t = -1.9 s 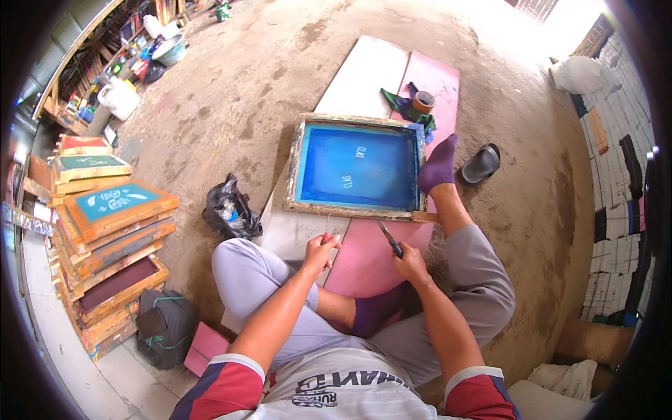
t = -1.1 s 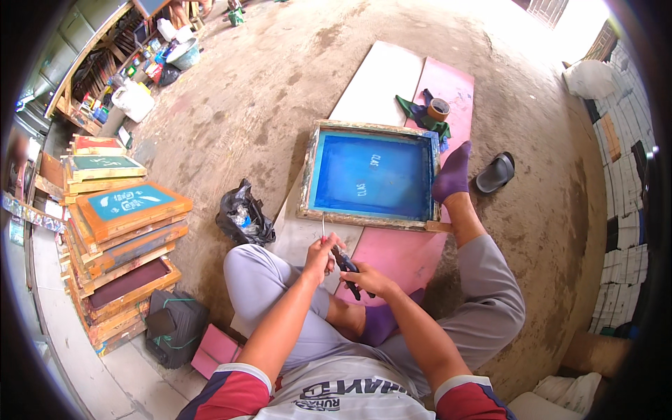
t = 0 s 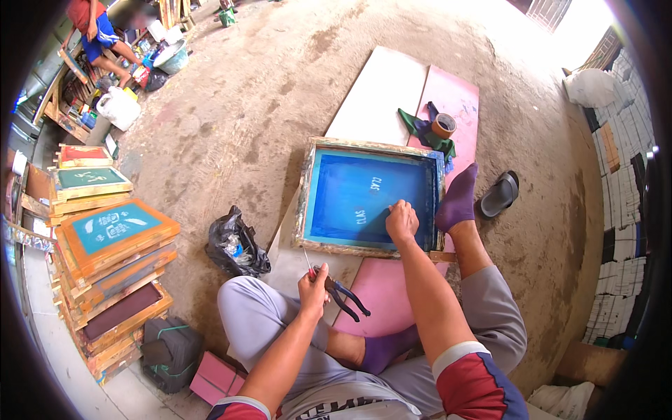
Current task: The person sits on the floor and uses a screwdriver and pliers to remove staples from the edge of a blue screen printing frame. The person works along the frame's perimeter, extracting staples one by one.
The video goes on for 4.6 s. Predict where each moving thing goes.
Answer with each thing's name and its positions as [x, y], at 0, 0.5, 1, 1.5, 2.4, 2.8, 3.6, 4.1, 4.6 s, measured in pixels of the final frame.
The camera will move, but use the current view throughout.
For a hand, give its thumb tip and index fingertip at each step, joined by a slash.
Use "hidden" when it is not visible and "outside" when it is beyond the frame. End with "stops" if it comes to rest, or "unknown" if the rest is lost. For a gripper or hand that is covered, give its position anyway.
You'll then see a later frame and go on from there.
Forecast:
black-handled pliers: [339, 293] [320, 297] [369, 296] [394, 286] [391, 280] [392, 280] [353, 300] [386, 282] [383, 282]
red-handled screwdriver: [312, 272] [291, 269] [341, 272] [345, 276] [346, 276] [345, 277] [326, 271] [308, 268] [313, 267]
left hand: [324, 265]/[323, 279] [308, 263]/[305, 277] [356, 273]/[352, 277] [359, 278]/[355, 282] [359, 278]/[355, 283] [358, 278]/[354, 283] [337, 267]/[336, 270] [317, 261]/[319, 271] [321, 262]/[325, 270]
right hand: [392, 208]/[396, 208] [317, 270]/[319, 270] [357, 302]/[356, 296] [384, 291]/[386, 283] [399, 271]/[385, 283] [402, 270]/[386, 285] [354, 296]/[349, 302] [388, 276]/[379, 283] [383, 271]/[377, 278]

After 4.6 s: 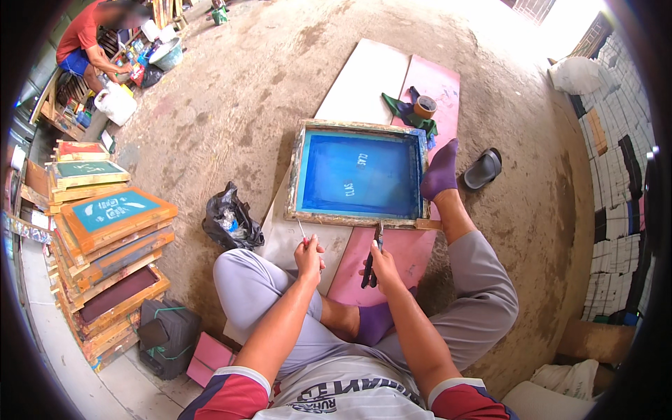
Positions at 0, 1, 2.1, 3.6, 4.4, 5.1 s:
black-handled pliers: [374, 253] [378, 251] [372, 252] [343, 271] [366, 250] [360, 259]
left hand: [314, 235]/[317, 244] [315, 235]/[318, 243] [313, 236]/[311, 246] [328, 239]/[329, 243] [317, 237]/[314, 245] [317, 238]/[318, 243]
right hand: [373, 242]/[368, 251] [379, 244]/[369, 255] [367, 247]/[365, 256] [336, 271]/[336, 274] [359, 242]/[358, 250] [352, 264]/[349, 260]

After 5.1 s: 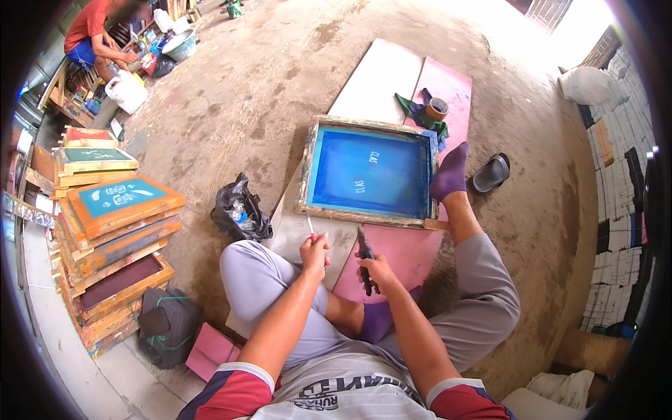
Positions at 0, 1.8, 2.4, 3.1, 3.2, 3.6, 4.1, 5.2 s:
black-handled pliers: [366, 256] [382, 242] [355, 261] [370, 247] [368, 247] [364, 245] [372, 240] [347, 267]
left hand: [325, 233]/[325, 238] [324, 239]/[319, 243] [332, 235]/[339, 243] [321, 237]/[319, 236] [321, 236]/[320, 236] [323, 236]/[322, 236] [324, 234]/[325, 236] [327, 233]/[328, 240]
right hand: [359, 260]/[356, 256] [383, 249]/[389, 253] [349, 267]/[357, 275] [363, 241]/[362, 251] [361, 239]/[362, 249] [356, 238]/[358, 244] [366, 243]/[369, 246] [342, 272]/[341, 269]

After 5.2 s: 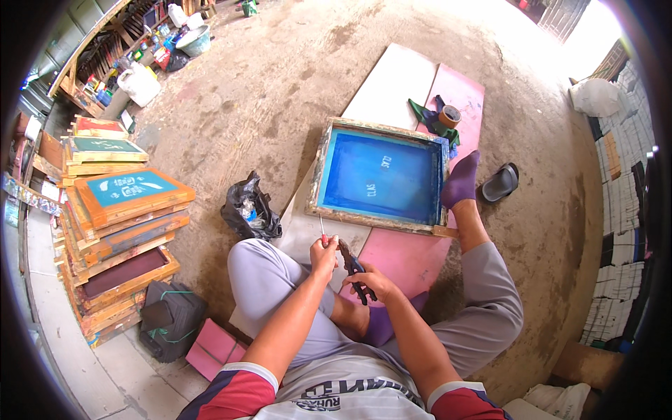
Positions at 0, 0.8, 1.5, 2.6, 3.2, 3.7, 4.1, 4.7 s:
black-handled pliers: [355, 270] [371, 249] [368, 247] [352, 267] [370, 249] [377, 238] [379, 239] [368, 258]
left hand: [336, 235]/[336, 242] [330, 232]/[327, 244] [330, 231]/[329, 243] [334, 235]/[335, 244] [320, 231]/[323, 241] [322, 232]/[326, 242] [327, 234]/[329, 240] [333, 238]/[332, 243]
right hand: [350, 275]/[348, 271] [363, 248]/[364, 247] [361, 252]/[360, 251] [345, 268]/[343, 269] [365, 247]/[362, 250] [376, 246]/[382, 249] [382, 245]/[386, 241] [363, 262]/[367, 263]

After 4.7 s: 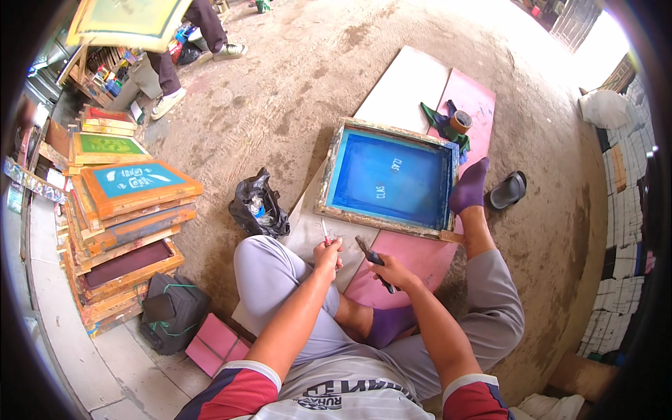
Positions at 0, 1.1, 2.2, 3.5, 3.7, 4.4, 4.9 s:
black-handled pliers: [374, 259] [381, 240] [369, 248] [358, 267] [362, 260] [370, 244] [373, 244]
right hand: [369, 263]/[372, 265] [381, 247]/[386, 248] [370, 245]/[365, 252] [353, 270]/[355, 275] [360, 260]/[358, 264] [372, 239]/[364, 248] [368, 245]/[368, 251]

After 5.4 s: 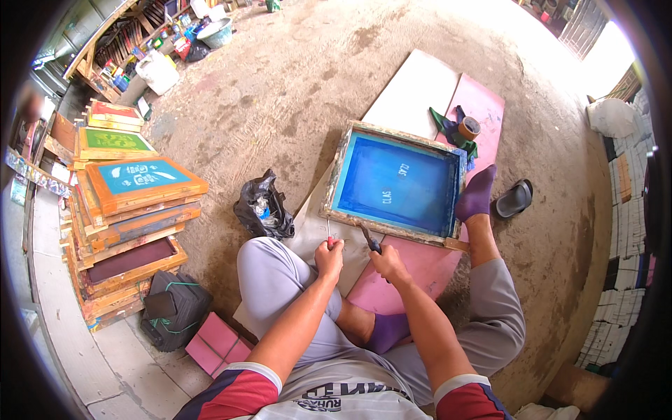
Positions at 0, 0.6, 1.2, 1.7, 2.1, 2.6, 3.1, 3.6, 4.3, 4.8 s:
black-handled pliers: [374, 246] [375, 248] [375, 246] [372, 243] [373, 238] [362, 267] [358, 273] [377, 251] [379, 244] [371, 247]
red-handled screwdriver: [331, 240] [331, 239] [332, 240] [329, 240] [328, 238] [332, 240] [316, 236] [320, 239] [331, 237] [328, 235]
right hand: [373, 252]/[378, 256] [372, 253]/[375, 253] [373, 252]/[375, 259] [373, 253]/[380, 253] [385, 247]/[388, 246] [362, 279]/[366, 276] [356, 282]/[358, 283] [375, 252]/[373, 255] [377, 245]/[374, 255] [370, 254]/[379, 256]

